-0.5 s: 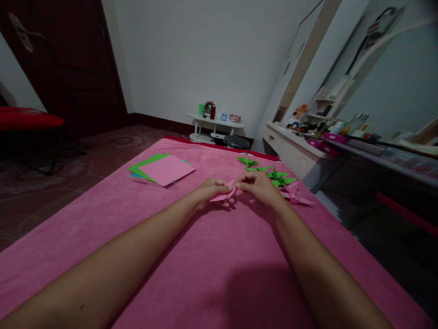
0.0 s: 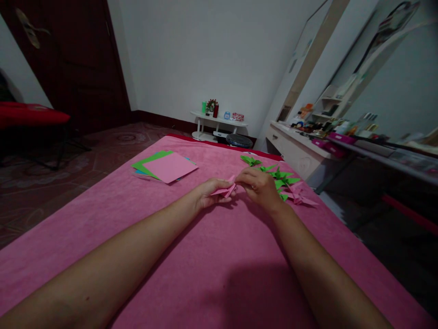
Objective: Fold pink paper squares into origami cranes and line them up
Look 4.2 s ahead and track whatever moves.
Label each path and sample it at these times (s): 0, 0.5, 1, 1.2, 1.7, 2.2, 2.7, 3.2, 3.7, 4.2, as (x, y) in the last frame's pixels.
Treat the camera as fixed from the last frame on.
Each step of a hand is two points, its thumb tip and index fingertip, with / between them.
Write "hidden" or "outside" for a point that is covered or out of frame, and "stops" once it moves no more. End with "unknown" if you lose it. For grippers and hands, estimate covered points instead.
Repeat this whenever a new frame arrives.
pink origami crane: (229, 187) (234, 180) (235, 184) (234, 183) (231, 187) (227, 185) (235, 182) (234, 183) (235, 178) (235, 178)
left hand: (233, 183)/(236, 187) (235, 180)/(233, 186) (237, 184)/(233, 191) (237, 185)/(233, 192) (234, 185)/(234, 187) (230, 183)/(232, 183) (235, 181)/(232, 186) (236, 182)/(232, 189) (235, 179)/(231, 183) (230, 176)/(229, 182)
right hand: (241, 182)/(235, 184) (244, 174)/(241, 177) (238, 187)/(238, 185) (239, 185)/(239, 184) (242, 184)/(236, 185) (239, 187)/(232, 186) (239, 177)/(237, 182) (238, 183)/(238, 186) (245, 176)/(247, 182) (242, 174)/(244, 182)

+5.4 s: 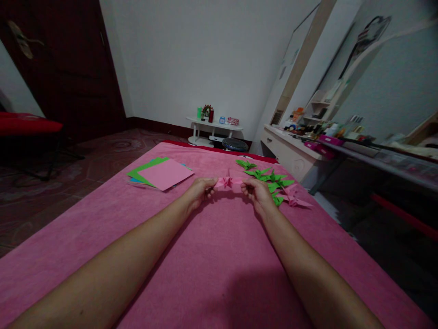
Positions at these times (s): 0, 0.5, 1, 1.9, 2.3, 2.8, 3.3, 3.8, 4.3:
pink origami crane: (228, 183) (228, 182) (228, 179) (228, 183) (230, 182) (233, 181) stops
left hand: (219, 179)/(217, 186) (218, 178)/(217, 184) (217, 177)/(217, 179) (221, 179)/(224, 179) (223, 180)/(225, 181) (222, 180)/(223, 184) (224, 181)/(220, 187) (224, 178)/(221, 185) (223, 178)/(219, 183)

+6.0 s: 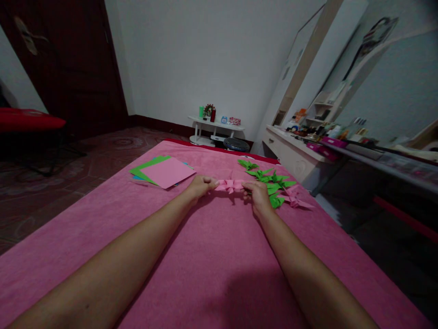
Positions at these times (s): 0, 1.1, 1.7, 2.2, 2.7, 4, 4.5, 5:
left hand: (222, 184)/(215, 189) (216, 191)/(210, 192) (215, 193)/(209, 192) (213, 182)/(208, 190) (222, 189)/(212, 196) (223, 179)/(224, 181) (221, 180)/(219, 183) (223, 180)/(223, 181)
right hand: (243, 183)/(243, 188) (236, 193)/(239, 199) (234, 195)/(241, 200) (239, 184)/(239, 194) (234, 188)/(235, 193) (246, 177)/(245, 179) (240, 183)/(240, 188) (242, 180)/(242, 184)

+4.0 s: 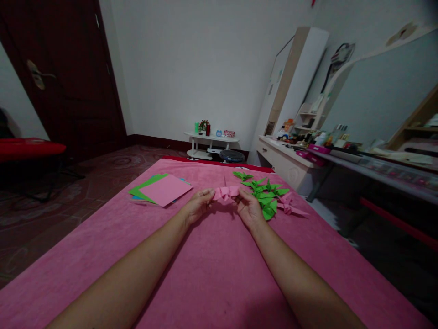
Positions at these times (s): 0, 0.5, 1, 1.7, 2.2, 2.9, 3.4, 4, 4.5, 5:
pink origami crane: (225, 194) (223, 196) (225, 195) (222, 199) (222, 205) (222, 207) (221, 205) (218, 207) (228, 190) (228, 189)
left hand: (217, 193)/(219, 195) (216, 194)/(214, 198) (217, 194)/(218, 195) (216, 197)/(213, 198) (212, 204)/(209, 205) (211, 206)/(208, 205) (214, 204)/(208, 206) (214, 206)/(210, 211) (212, 186)/(216, 189) (209, 187)/(217, 189)
right hand: (238, 190)/(238, 192) (233, 196)/(234, 200) (235, 193)/(236, 196) (233, 198)/(234, 203) (232, 203)/(237, 210) (233, 206)/(237, 211) (232, 204)/(238, 210) (226, 207)/(232, 212) (241, 190)/(237, 189) (244, 190)/(236, 190)

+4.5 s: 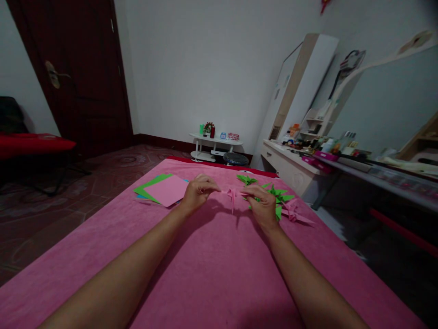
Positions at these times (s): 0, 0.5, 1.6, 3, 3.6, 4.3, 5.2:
pink origami crane: (232, 194) (232, 192) (228, 195) (222, 203) stops
left hand: (217, 188)/(221, 192) (214, 189)/(221, 192) (217, 194)/(218, 189) (201, 200)/(207, 198) (204, 199)/(207, 198) (201, 198)/(205, 198) (207, 197)/(209, 196)
right hand: (246, 194)/(241, 193) (249, 195)/(241, 195) (242, 197)/(241, 191) (240, 210)/(235, 203) (237, 209)/(232, 202) (243, 204)/(239, 198) (235, 204)/(236, 198)

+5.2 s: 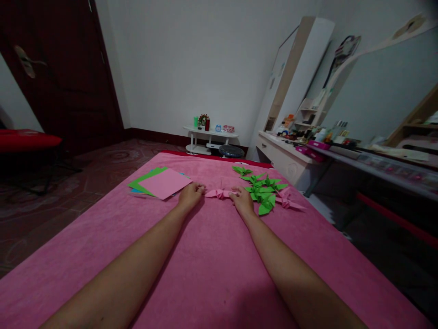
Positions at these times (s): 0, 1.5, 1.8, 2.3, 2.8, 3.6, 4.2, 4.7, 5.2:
pink origami crane: (220, 194) (219, 190) (220, 189) (219, 197) (219, 189) (229, 181) (298, 218) (295, 213) (296, 213)
left hand: (203, 188)/(205, 188) (213, 186)/(212, 191) (213, 186)/(211, 190) (212, 191)/(207, 198) (212, 187)/(210, 187) (216, 184)/(212, 184) (278, 220)/(274, 214) (284, 226)/(285, 219) (282, 236)/(291, 237)
right hand: (230, 194)/(231, 189) (230, 188)/(233, 191) (231, 187)/(235, 189) (230, 195)/(233, 198) (231, 189)/(233, 189) (240, 177)/(242, 181) (310, 212)/(311, 217) (304, 213)/(305, 216) (321, 204)/(322, 206)

